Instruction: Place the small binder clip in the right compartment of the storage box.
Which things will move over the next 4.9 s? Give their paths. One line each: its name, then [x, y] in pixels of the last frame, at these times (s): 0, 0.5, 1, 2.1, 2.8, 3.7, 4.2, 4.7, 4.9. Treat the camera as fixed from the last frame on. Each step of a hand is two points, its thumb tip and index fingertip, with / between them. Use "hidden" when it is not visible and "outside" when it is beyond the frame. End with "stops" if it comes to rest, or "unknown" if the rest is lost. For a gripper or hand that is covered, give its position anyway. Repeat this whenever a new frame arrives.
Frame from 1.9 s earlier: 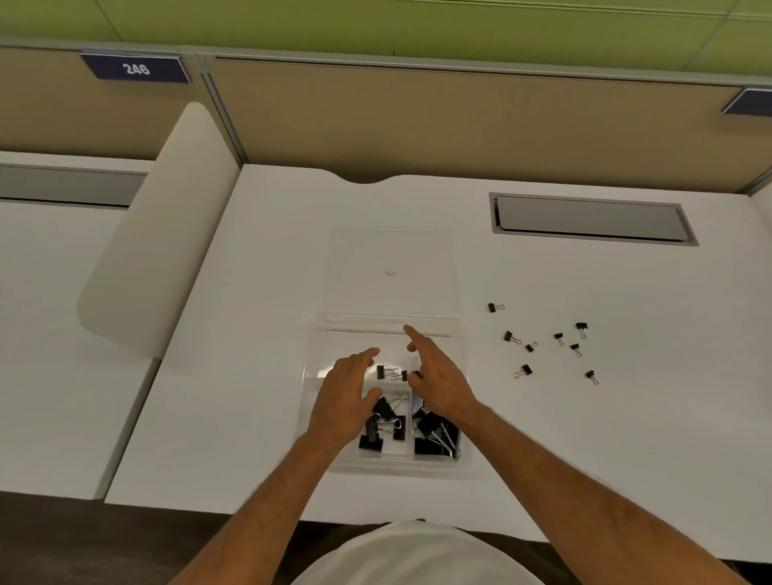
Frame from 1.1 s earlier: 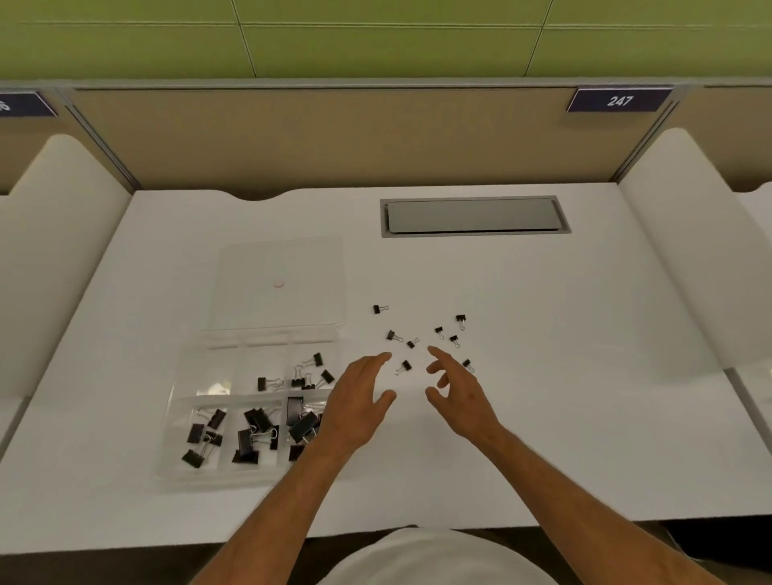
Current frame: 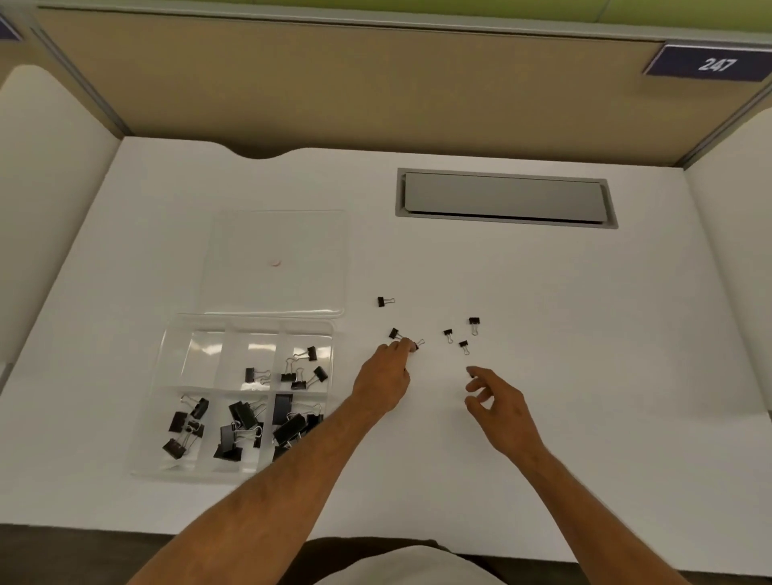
small black binder clip: [386, 367] [368, 364] [363, 375] [220, 382] [195, 378] [160, 382] [180, 368] [190, 372] [190, 372]
small black binder clip: [394, 334] [393, 333] [394, 361] [259, 375] [247, 372] [208, 365] [211, 368] stops
left hand: [401, 370]/[412, 350] [370, 371]/[374, 344] [366, 380]/[369, 350] [213, 390]/[204, 348] [187, 388]/[181, 346] [152, 390]/[141, 351] [169, 374]/[165, 336] [190, 376]/[187, 337] [222, 377]/[226, 337]
right hand: [470, 400]/[467, 374] [398, 346]/[392, 325] [396, 367]/[387, 350] [250, 385]/[245, 336] [234, 382]/[240, 332] [189, 372]/[189, 327] [272, 372]/[274, 325] [313, 388]/[326, 346] [313, 391]/[329, 348]

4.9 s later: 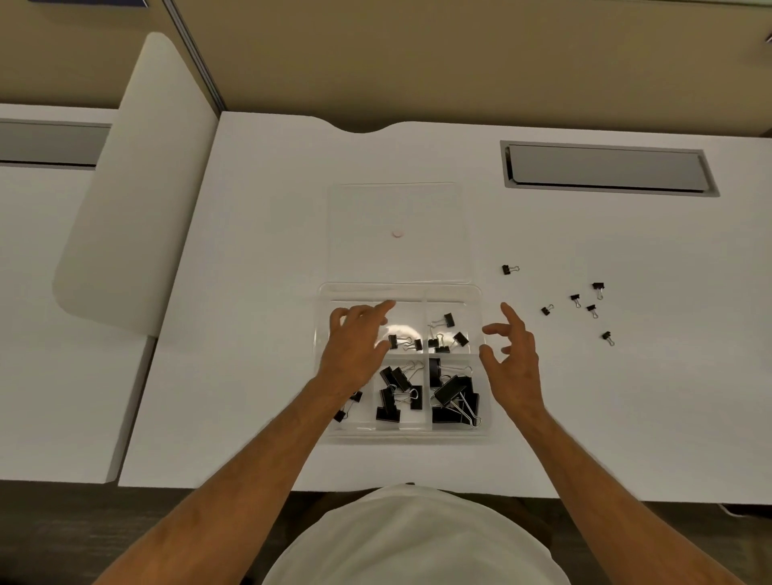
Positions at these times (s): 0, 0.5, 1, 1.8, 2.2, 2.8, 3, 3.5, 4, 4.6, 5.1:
small black binder clip: [345, 338] [345, 338] [345, 338] hidden hidden hidden hidden hidden hidden hidden [396, 316]
small black binder clip: [363, 337] [363, 337] [363, 337] [363, 337] [363, 337] [389, 325] [399, 336] [390, 320] stops
small black binder clip: [394, 343] [407, 335] [419, 328] [441, 319] stops
left hand: [388, 340]/[391, 301] [383, 334]/[397, 319] [426, 332]/[428, 292] [343, 338]/[346, 321] [334, 334]/[342, 322] [372, 327]/[372, 303] [360, 337]/[362, 324] [348, 335]/[352, 342] [336, 347]/[348, 345] [372, 328]/[381, 310] [395, 321]/[403, 291]
right hand: [485, 349]/[504, 307] [503, 360]/[525, 318] [443, 326]/[441, 316] [462, 326]/[462, 308] [458, 320]/[452, 307] [400, 315]/[396, 321] [401, 324]/[402, 330] [454, 332]/[444, 325] [486, 357]/[474, 351] [486, 361]/[474, 354] [493, 356]/[481, 348]

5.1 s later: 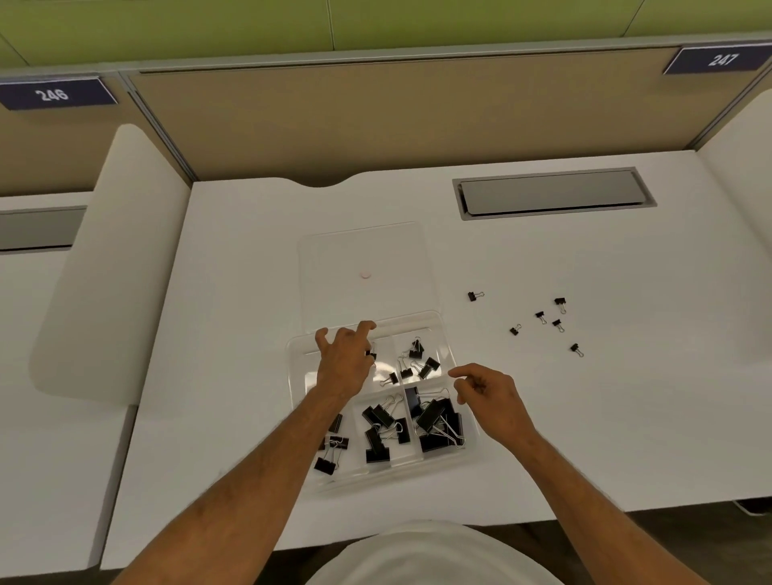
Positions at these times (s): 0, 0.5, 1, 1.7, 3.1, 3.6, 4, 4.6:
small black binder clip: [474, 296] [474, 296] [474, 296] [474, 296] [498, 324] [448, 364] [370, 387] [352, 367]
small black binder clip: [560, 303] [560, 303] [560, 303] [560, 303] [574, 318] [516, 347] [460, 382] [468, 379]
left hand: [370, 360]/[373, 329] [400, 368]/[398, 341] [487, 375]/[482, 351] [512, 340]/[508, 322] [506, 332]/[502, 299] [455, 369]/[450, 333] [375, 395]/[366, 360] [355, 372]/[359, 344]
right hand: [462, 383]/[450, 376] [468, 380]/[454, 371] [560, 370]/[547, 364] [577, 307]/[578, 300] [569, 330]/[574, 287] [512, 357]/[516, 312] [456, 392]/[461, 347] [463, 389]/[472, 345]

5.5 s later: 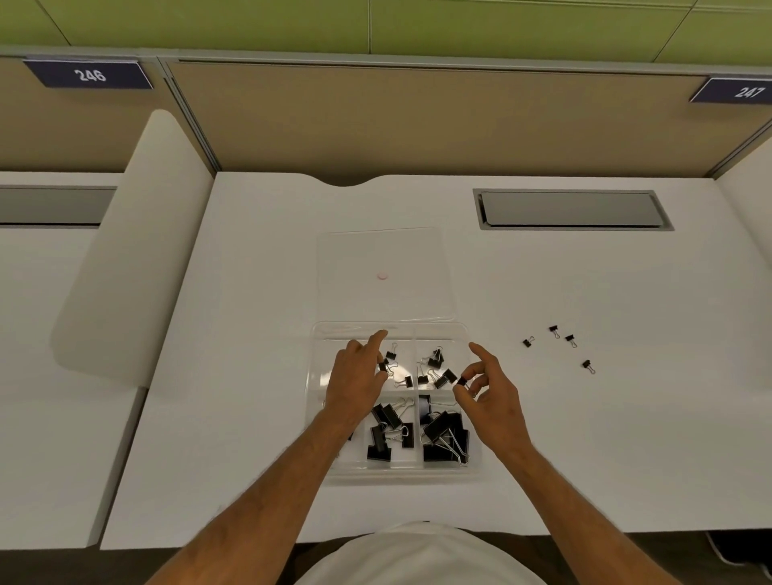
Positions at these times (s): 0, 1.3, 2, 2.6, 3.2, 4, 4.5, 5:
small black binder clip: [587, 364] [587, 364] [588, 365] [599, 371] [618, 382] [524, 383] [450, 406] [396, 378]
small black binder clip: [527, 343] [527, 343] [527, 343] [527, 343] [533, 349] [450, 387] [337, 374] [331, 372]
left hand: [385, 370]/[383, 331] [454, 383]/[447, 347] [540, 395]/[533, 359] [546, 352]/[540, 325] [536, 353]/[538, 325] [454, 393]/[457, 355] [341, 380]/[340, 351] [334, 374]/[327, 345]
right hand: [456, 388]/[469, 345] [532, 386]/[532, 359] [599, 369]/[599, 343] [603, 377]/[609, 340] [620, 388]/[632, 346] [521, 394]/[530, 344] [447, 415]/[457, 367] [386, 381]/[389, 335]

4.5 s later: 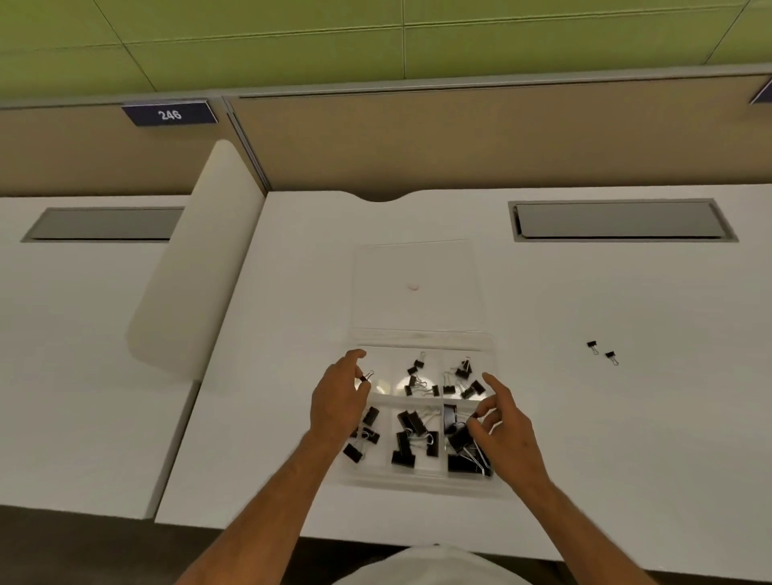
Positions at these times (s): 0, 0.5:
small black binder clip: [474, 416] [414, 381]
right hand: [470, 424]/[481, 376] [410, 387]/[414, 342]

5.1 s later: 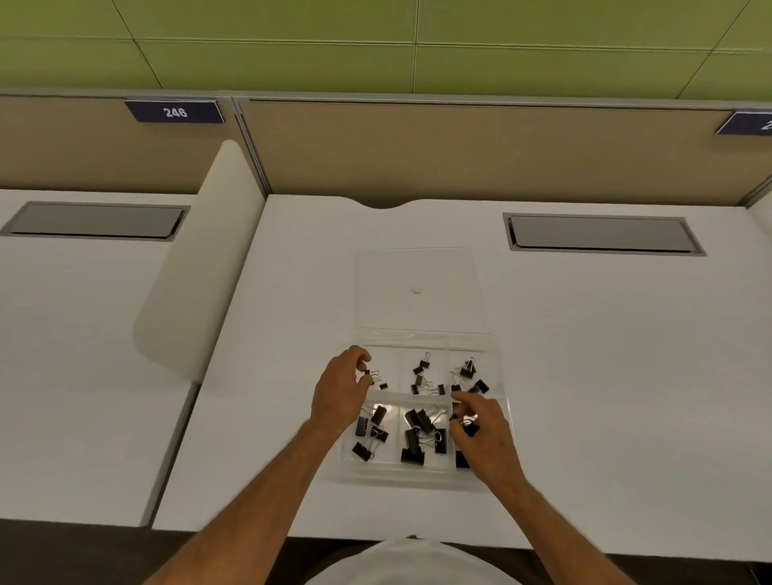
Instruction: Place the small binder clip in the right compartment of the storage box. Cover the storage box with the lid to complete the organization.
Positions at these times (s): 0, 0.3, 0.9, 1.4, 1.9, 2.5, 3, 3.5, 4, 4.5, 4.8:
clear plastic lid with red dot: [416, 291] [416, 291] [416, 291] [416, 291] [416, 291] [420, 290] [430, 254] [443, 311] [468, 365] [441, 404] [428, 400]
small black binder clip: [460, 419] [455, 411] [385, 372] [385, 372] [385, 372] [385, 372] [385, 372] [385, 372] hidden hidden hidden
left hand: [371, 379]/[373, 365] [368, 375]/[371, 353] [344, 377]/[350, 357] [357, 353]/[360, 338] [360, 314]/[359, 302] [349, 305]/[357, 296] [344, 275]/[348, 260] [341, 312]/[344, 296] [362, 388]/[362, 359] [354, 438]/[349, 395] [344, 429]/[341, 392]
right hand: [454, 426]/[452, 397] [448, 417]/[448, 386] [387, 379]/[390, 337] [481, 367]/[479, 345] [498, 306]/[502, 294] [496, 311]/[490, 297] [521, 265]/[510, 267] [558, 302]/[538, 299] [581, 370]/[575, 359] [533, 450]/[533, 399] [510, 441]/[513, 394]

